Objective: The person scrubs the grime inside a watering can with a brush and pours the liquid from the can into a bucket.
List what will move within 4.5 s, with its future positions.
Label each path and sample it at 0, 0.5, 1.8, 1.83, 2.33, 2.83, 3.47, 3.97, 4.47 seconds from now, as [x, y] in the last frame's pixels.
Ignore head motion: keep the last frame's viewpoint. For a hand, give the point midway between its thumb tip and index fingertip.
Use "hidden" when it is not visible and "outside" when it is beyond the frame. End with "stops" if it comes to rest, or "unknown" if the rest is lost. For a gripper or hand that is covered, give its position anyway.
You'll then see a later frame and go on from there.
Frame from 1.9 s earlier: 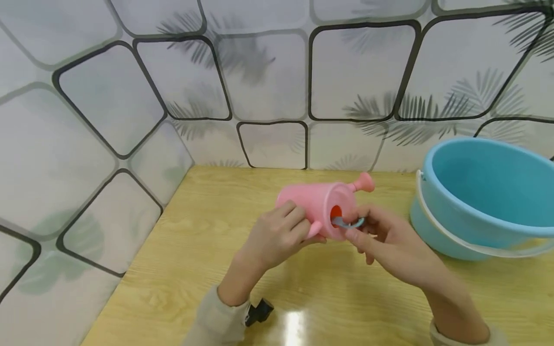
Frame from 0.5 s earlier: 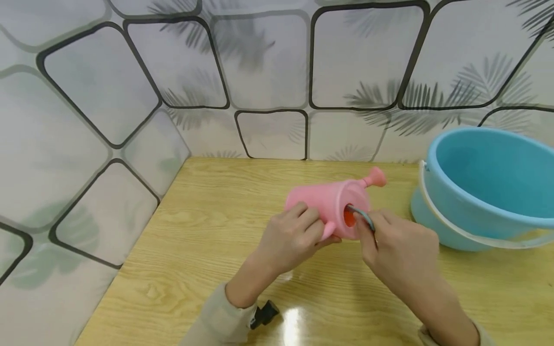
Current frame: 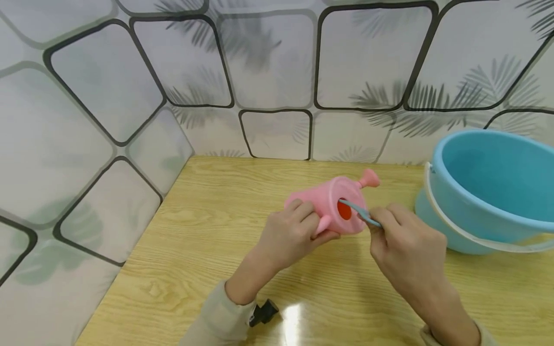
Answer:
blue scrub brush: [353, 207] [351, 206] [359, 208] [360, 209] [363, 209] [366, 211] [362, 213] [355, 213] [355, 217]
left hand: [327, 233] [326, 234] [334, 233] [334, 234] [336, 235] [338, 238] [334, 236] [330, 239] [326, 244]
right hand: [369, 214] [370, 216] [372, 230] [371, 230] [371, 233] [371, 233] [380, 240] [378, 222] [382, 229]

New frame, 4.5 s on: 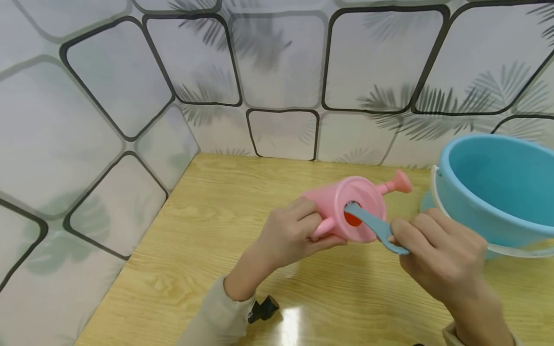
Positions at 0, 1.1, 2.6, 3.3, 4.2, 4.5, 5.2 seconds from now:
pink watering can: [343, 208] [347, 216] [328, 199] [316, 187] [315, 187] [318, 192] [327, 200]
blue scrub brush: [364, 216] [363, 226] [362, 210] [352, 202] [352, 199] [354, 203] [367, 213]
left hand: [332, 243] [334, 246] [322, 229] [316, 220] [316, 219] [318, 223] [326, 230]
right hand: [390, 229] [384, 233] [387, 221] [375, 224] [374, 207] [371, 210] [387, 221]

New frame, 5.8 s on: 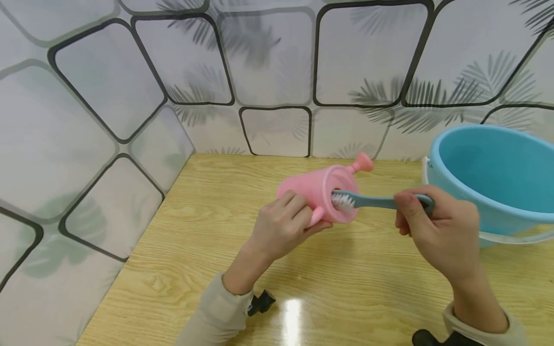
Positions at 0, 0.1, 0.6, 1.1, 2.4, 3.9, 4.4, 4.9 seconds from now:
pink watering can: [319, 193] [319, 193] [316, 192] [319, 191] [310, 178] [305, 178] [303, 176] [298, 167]
blue scrub brush: [372, 202] [376, 202] [384, 201] [384, 206] [382, 185] [359, 196] [347, 189] [377, 168]
left hand: [318, 223] [318, 223] [316, 222] [318, 221] [305, 210] [304, 209] [298, 205] [293, 198]
right hand: [396, 201] [398, 200] [407, 199] [406, 217] [413, 197] [376, 216] [363, 211] [374, 190]

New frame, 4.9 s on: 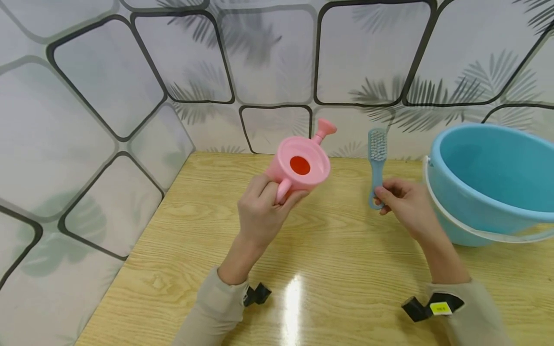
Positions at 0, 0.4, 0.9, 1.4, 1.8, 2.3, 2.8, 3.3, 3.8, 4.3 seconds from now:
pink watering can: [299, 166] [300, 165] [298, 164] [298, 165] [300, 164] [305, 160] [330, 138] [377, 110] [422, 99] [444, 101]
blue scrub brush: [377, 167] [374, 187] [370, 193] [362, 194] stops
left hand: [294, 197] [294, 197] [291, 196] [291, 197] [294, 196] [298, 189] [320, 171] [362, 143] [407, 132] [441, 129]
right hand: [374, 190] [373, 201] [369, 206] [363, 207] [363, 207] [363, 206] [382, 192] [457, 191] outside outside

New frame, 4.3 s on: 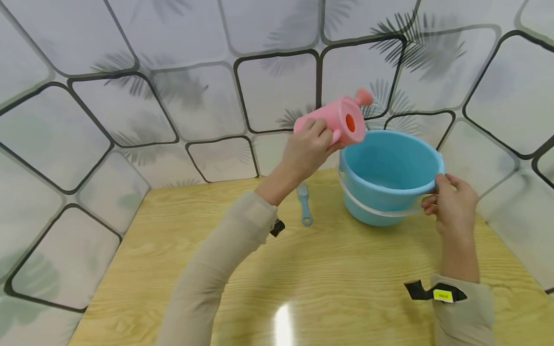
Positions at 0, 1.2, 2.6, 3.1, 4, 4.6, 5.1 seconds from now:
pink watering can: [332, 124] [344, 131] [357, 124] [361, 122] [385, 114] stops
left hand: [335, 145] [348, 145] [356, 139] [359, 138] [378, 132] [375, 135] [376, 136]
right hand: [441, 173] [435, 165] stops

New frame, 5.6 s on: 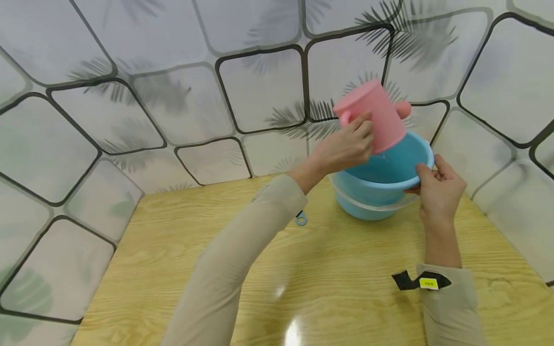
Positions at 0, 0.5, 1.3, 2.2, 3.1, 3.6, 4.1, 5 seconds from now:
pink watering can: [372, 116] [375, 119] [385, 126] [380, 113] [383, 119] [378, 118] [368, 117] [368, 120]

